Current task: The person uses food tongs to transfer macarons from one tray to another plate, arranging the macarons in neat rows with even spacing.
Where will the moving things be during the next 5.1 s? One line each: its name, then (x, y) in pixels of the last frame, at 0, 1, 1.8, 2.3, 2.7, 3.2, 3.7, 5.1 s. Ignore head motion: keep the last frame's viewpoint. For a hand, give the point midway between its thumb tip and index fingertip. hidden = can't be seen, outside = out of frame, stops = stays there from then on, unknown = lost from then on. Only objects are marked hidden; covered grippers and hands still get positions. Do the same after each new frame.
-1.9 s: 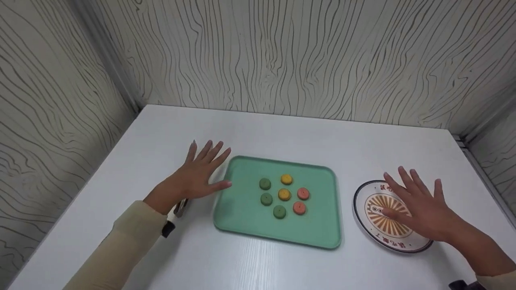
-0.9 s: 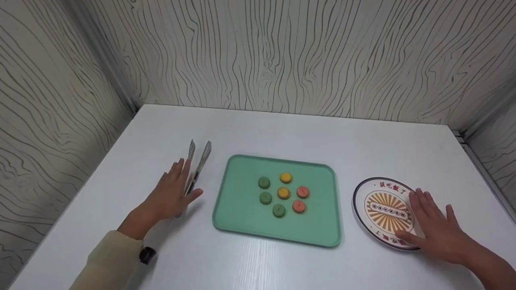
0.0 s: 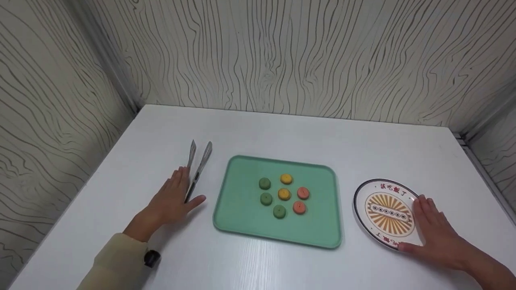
metal food tongs: (191, 177) (189, 175) (187, 173) (184, 169) (184, 168) (187, 168) (192, 168) (203, 168)
left hand: (202, 189) (191, 185) (188, 184) (185, 183) (185, 180) (188, 179) (193, 180) (204, 181)

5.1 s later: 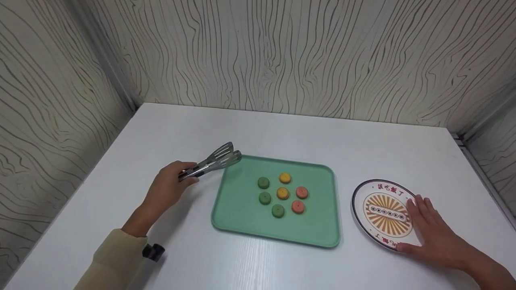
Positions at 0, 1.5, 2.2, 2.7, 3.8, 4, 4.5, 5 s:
metal food tongs: (202, 168) (223, 175) (227, 178) stops
left hand: (203, 180) (224, 186) (228, 188) stops

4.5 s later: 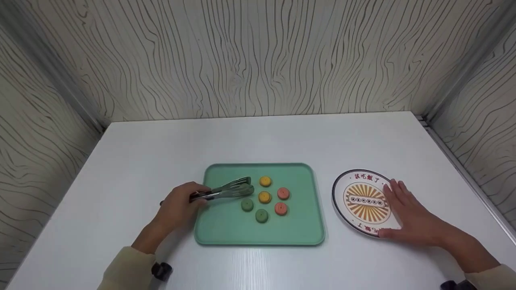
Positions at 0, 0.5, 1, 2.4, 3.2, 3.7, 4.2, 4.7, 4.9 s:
metal food tongs: (210, 193) (209, 192) (212, 187) (237, 176) (251, 171) (270, 167) (292, 166) (308, 167) (314, 168)
green macaron: (247, 189) (245, 188) (249, 183) (275, 174) (291, 171) (309, 167) (332, 167) (348, 170) (354, 170)
left hand: (215, 204) (212, 203) (215, 197) (242, 184) (258, 180) (277, 176) (296, 174) (312, 177) (318, 177)

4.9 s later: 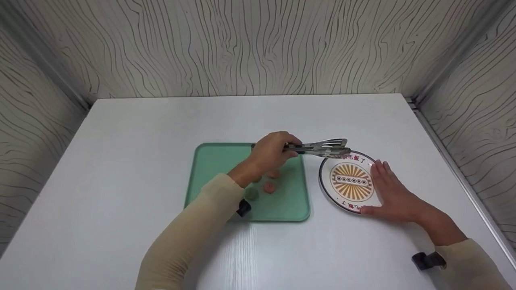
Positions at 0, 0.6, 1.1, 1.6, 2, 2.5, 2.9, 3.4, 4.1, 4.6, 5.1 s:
metal food tongs: (302, 148) (317, 151) (328, 156) (330, 157) (329, 158) (330, 158) (331, 158) (331, 158) (330, 156) (329, 153) (326, 149)
green macaron: (341, 151) (355, 155) (365, 161) (365, 163) (364, 163) stops
left hand: (306, 157) (320, 161) (330, 164) (332, 165) (332, 165) (333, 165) (334, 166) (335, 166) (334, 164) (332, 161) (328, 158)

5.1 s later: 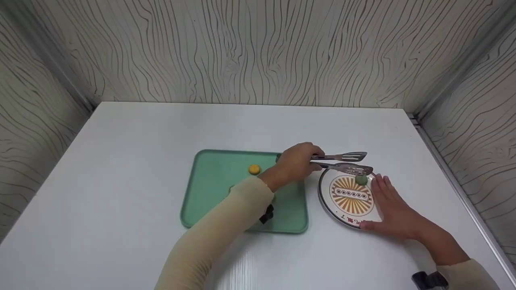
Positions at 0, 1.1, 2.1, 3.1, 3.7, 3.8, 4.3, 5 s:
metal food tongs: (326, 161) (312, 158) (291, 155) (266, 154) (249, 159) (246, 158) (229, 163) (208, 167)
left hand: (328, 170) (314, 167) (293, 163) (269, 164) (254, 168) (251, 168) (234, 172) (213, 176)

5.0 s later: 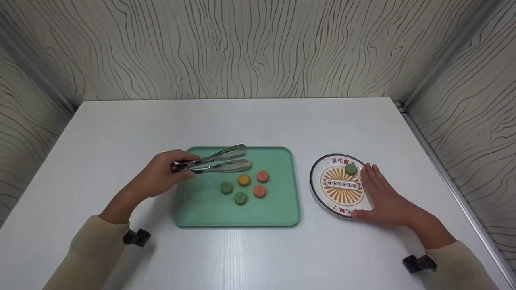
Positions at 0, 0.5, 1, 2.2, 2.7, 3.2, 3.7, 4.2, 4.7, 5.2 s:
metal food tongs: (198, 165) (183, 173) (180, 177) (187, 185) (190, 184) stops
left hand: (203, 174) (191, 182) (186, 187) (191, 194) (194, 194) stops

